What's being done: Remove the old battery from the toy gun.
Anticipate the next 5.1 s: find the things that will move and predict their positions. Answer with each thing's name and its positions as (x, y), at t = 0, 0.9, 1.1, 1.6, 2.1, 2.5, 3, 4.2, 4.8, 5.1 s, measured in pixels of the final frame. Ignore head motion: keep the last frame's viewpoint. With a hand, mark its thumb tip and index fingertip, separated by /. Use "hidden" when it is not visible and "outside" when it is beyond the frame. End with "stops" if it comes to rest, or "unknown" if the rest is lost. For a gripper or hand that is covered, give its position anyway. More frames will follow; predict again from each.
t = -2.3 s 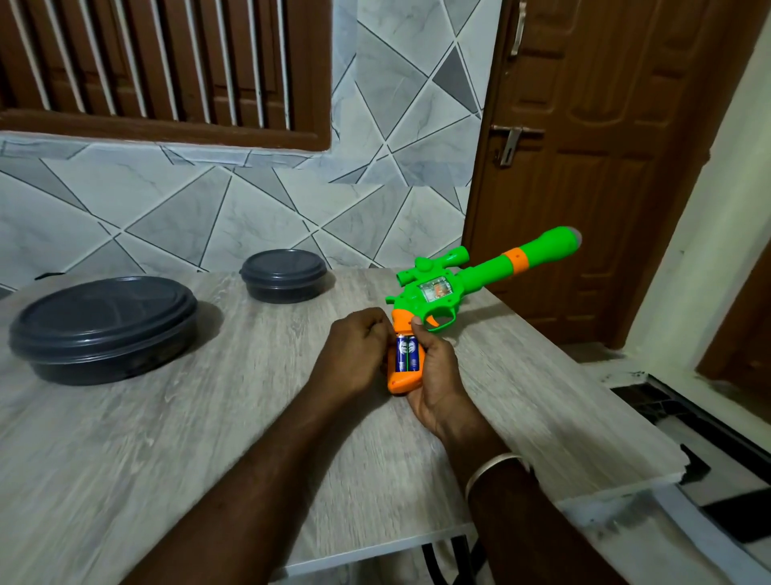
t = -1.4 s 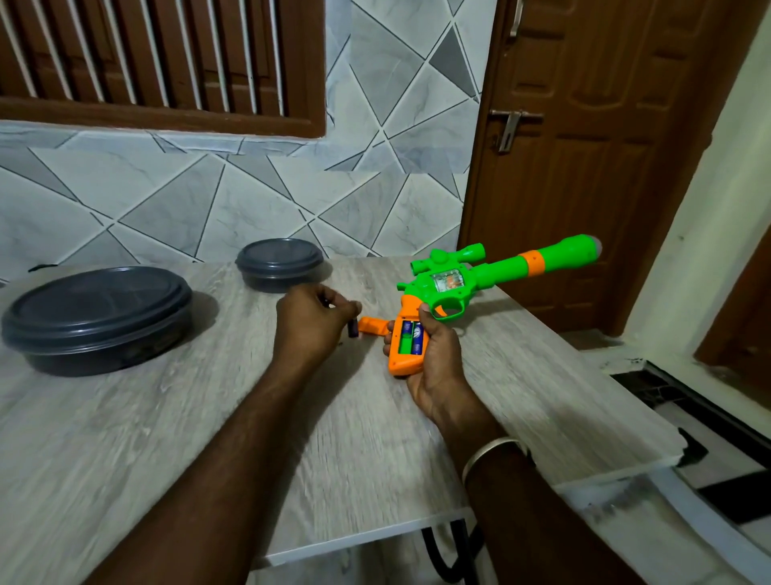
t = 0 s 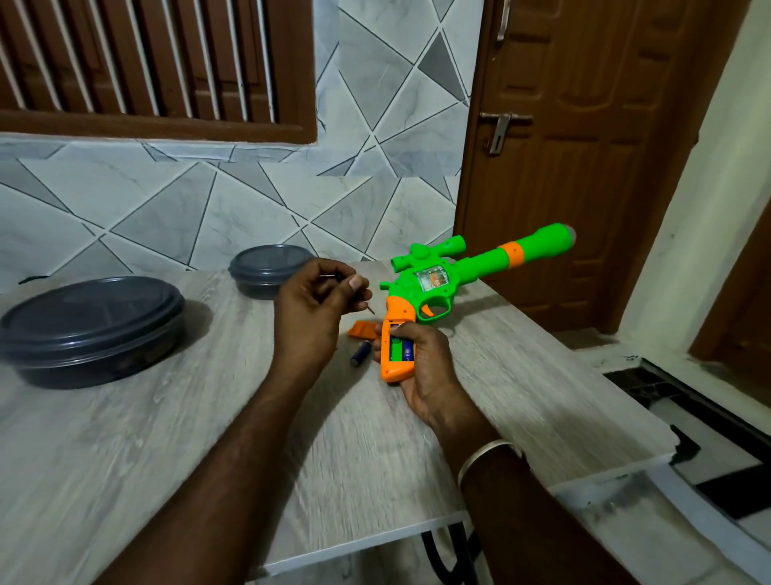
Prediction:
small black screwdriver: (359, 299) hidden hidden (361, 295) (374, 306) (372, 301) (364, 296) (367, 300) (361, 299) (363, 308)
left hand: (354, 281)/(355, 278) (384, 320)/(396, 318) (391, 326)/(402, 321) (376, 293)/(377, 285) (388, 313)/(397, 301) (388, 304)/(390, 306) (372, 287)/(372, 297) (387, 299)/(383, 305) (371, 290)/(368, 301) (363, 283)/(363, 303)
right hand: (390, 333)/(378, 329) (409, 311)/(393, 310) (406, 310)/(392, 309) (399, 322)/(386, 318) (392, 328)/(381, 324) (396, 318)/(385, 317) (400, 311)/(379, 315) (401, 310)/(382, 314) (399, 312)/(375, 316) (395, 313)/(375, 327)

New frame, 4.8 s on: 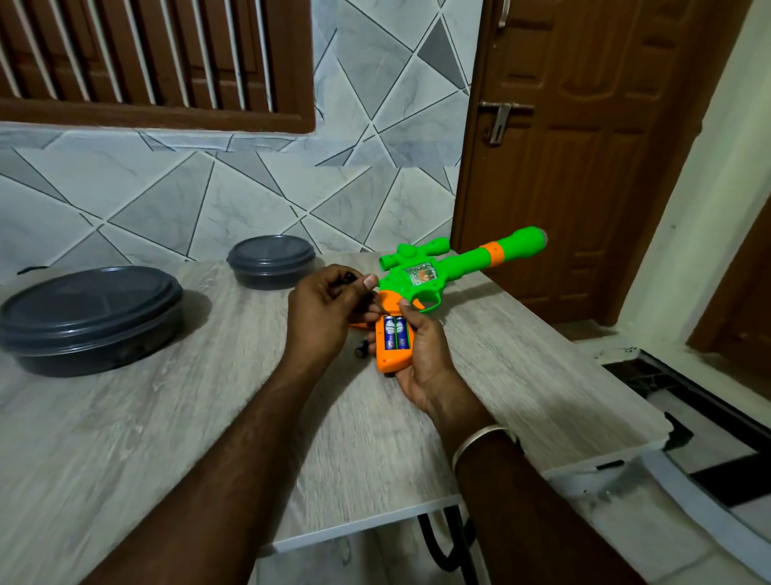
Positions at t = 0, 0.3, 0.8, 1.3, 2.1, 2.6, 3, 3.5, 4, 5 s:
green and orange toy gun: (424, 275) (420, 273) (426, 273) (440, 275) (446, 277) (438, 277) (434, 278) (438, 279) (428, 273) (432, 273)
purple AA battery: (389, 333) (388, 335) (390, 330) (381, 297) (368, 346) stops
small black screwdriver: (359, 288) (361, 298) (338, 297) (346, 291) (348, 288) (349, 287) (374, 292) (378, 290) (381, 288) (353, 301)
left hand: (369, 280)/(366, 291) (361, 273)/(361, 292) (329, 274)/(344, 271) (383, 288)/(374, 300) (364, 330)/(345, 338) (330, 265)/(339, 267) (391, 300)/(390, 289) (393, 293)/(393, 289) (392, 290)/(393, 294) (346, 285)/(364, 286)
right hand: (397, 302)/(373, 306) (394, 303)/(373, 316) (389, 310)/(377, 313) (399, 298)/(384, 295) (405, 301)/(390, 304) (414, 308)/(386, 313) (409, 309)/(394, 303) (411, 309)/(396, 302) (402, 308)/(388, 299) (404, 307)/(383, 310)

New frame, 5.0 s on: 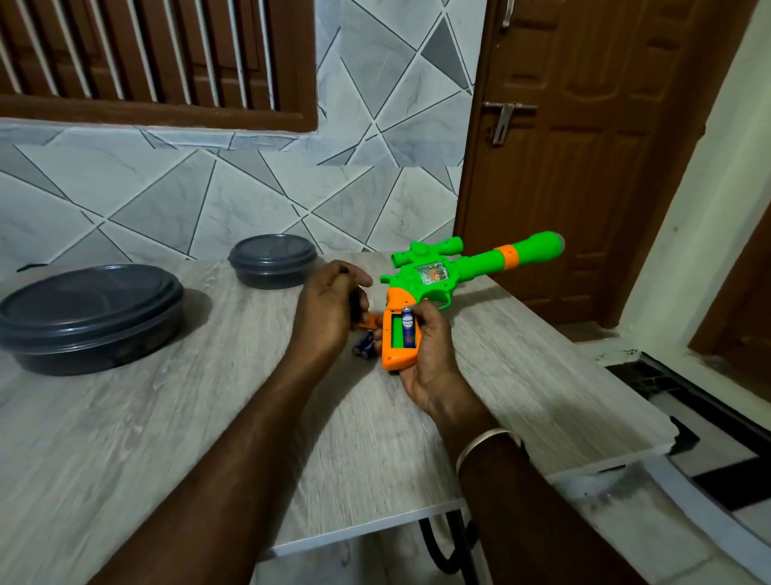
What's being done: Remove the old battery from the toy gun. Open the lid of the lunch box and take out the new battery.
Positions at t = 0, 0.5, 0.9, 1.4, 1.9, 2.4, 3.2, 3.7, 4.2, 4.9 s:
green and orange toy gun: (435, 274) (446, 274) (450, 275) (447, 276) (448, 277) (449, 277) (438, 269) (458, 288) (483, 322) (480, 327)
purple AA battery: (408, 327) (365, 279) (347, 321) (358, 340) (370, 343) stops
small black screwdriver: (355, 302) (330, 275) (337, 313) (343, 320) (320, 294) (361, 361) (348, 369) stops
left hand: (348, 285)/(367, 286) (367, 274)/(365, 283) (360, 327)/(341, 320) (360, 327)/(347, 336) (321, 301)/(327, 291) (359, 373)/(358, 360) (357, 259)/(348, 249) (425, 286)/(425, 282) (462, 324)/(448, 328) (460, 319)/(440, 321)
right hand: (407, 308)/(386, 310) (408, 301)/(393, 299) (413, 304)/(393, 309) (413, 304)/(392, 311) (411, 306)/(390, 313) (413, 305)/(388, 316) (415, 308)/(391, 323) (518, 312)/(495, 334) (589, 328)/(578, 332) (578, 334)/(573, 337)

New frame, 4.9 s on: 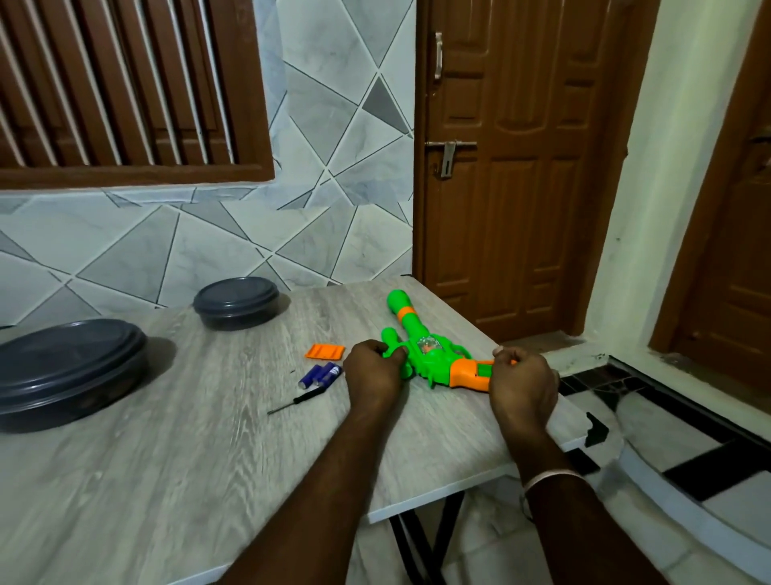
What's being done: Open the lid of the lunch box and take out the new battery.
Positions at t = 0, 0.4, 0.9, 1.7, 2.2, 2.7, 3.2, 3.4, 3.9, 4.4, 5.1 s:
small translucent lunch box base: (239, 317) (239, 317) (239, 317) (239, 317) (245, 317) (236, 330) (173, 499) (171, 525) (188, 518) (194, 517) (197, 511)
small grey lunch box lid: (235, 293) (235, 293) (235, 293) (235, 293) (235, 291) (225, 286) (177, 419) (174, 444) (196, 439) (199, 440) (201, 429)
left hand: (404, 342)/(388, 346) (387, 323)/(374, 325) (230, 318)/(238, 328) (212, 295)/(203, 300) (213, 292)/(201, 299) (181, 293)/(185, 294) (122, 389)/(130, 396) (124, 407)/(125, 436) (175, 387)/(155, 427) (187, 386)/(158, 409) (183, 368)/(154, 411)
right hand: (505, 346)/(504, 349) (514, 338)/(513, 338) (314, 313)/(307, 306) (273, 280)/(288, 288) (254, 282)/(261, 288) (238, 277)/(275, 286) (226, 404)/(253, 401) (222, 426)/(254, 416) (229, 421)/(242, 404) (242, 414)/(248, 404) (253, 405)/(244, 409)

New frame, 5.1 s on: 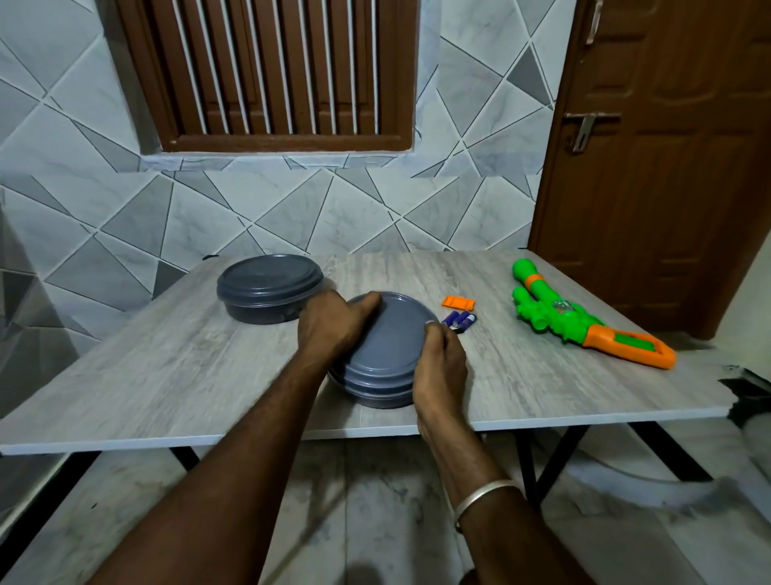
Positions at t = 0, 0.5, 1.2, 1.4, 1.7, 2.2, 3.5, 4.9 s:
small translucent lunch box base: (383, 392) (395, 386) (493, 326) (509, 324) (524, 328) (543, 329) (535, 341) (526, 344)
small grey lunch box lid: (387, 337) (395, 322) (373, 263) (384, 258) (377, 300) (374, 303) stops
left hand: (381, 289)/(351, 319) (369, 266)/(358, 307) (353, 229)/(339, 237) (393, 264)/(380, 259) (402, 324)/(412, 310) (407, 325)/(407, 324) (468, 311)/(468, 315) (507, 289)/(502, 282)
right hand: (435, 322)/(421, 327) (454, 316)/(443, 312) (543, 307)/(538, 300) (561, 306)/(555, 300) (575, 313)/(569, 307) (596, 321)/(590, 313) (588, 327)/(581, 324) (578, 328)/(574, 320)

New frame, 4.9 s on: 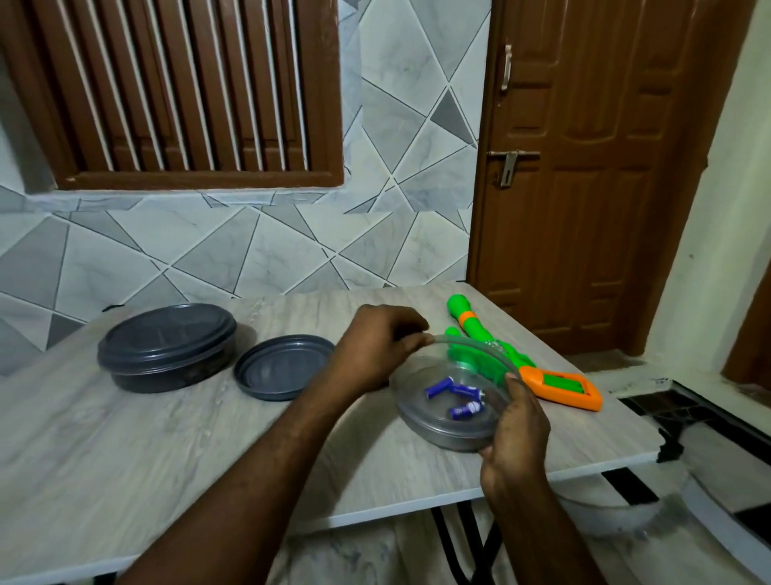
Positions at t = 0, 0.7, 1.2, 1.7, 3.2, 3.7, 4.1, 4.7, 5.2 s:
small translucent lunch box base: (453, 396) (434, 386) (422, 418) (415, 430) (335, 326) (320, 315) (316, 318) (309, 316) (309, 316)
small grey lunch box lid: (286, 365) (324, 283) (396, 350) (417, 363) (333, 280) (316, 285) (313, 292) (306, 292) (306, 292)
left hand: (426, 338)/(422, 329) (319, 282)/(312, 285) (353, 323)/(365, 318) (384, 348)/(379, 347) (297, 275)/(306, 278) (289, 290)/(301, 287) (281, 286)/(286, 294) (281, 267)/(267, 266) (124, 297)/(122, 301)
right hand: (503, 375)/(500, 365) (486, 364)/(481, 358) (476, 360)/(465, 355) (474, 341)/(446, 344) (364, 263)/(362, 272) (344, 279)/(337, 281) (341, 291)/(332, 290) (341, 259)/(341, 268) (231, 304)/(229, 311)

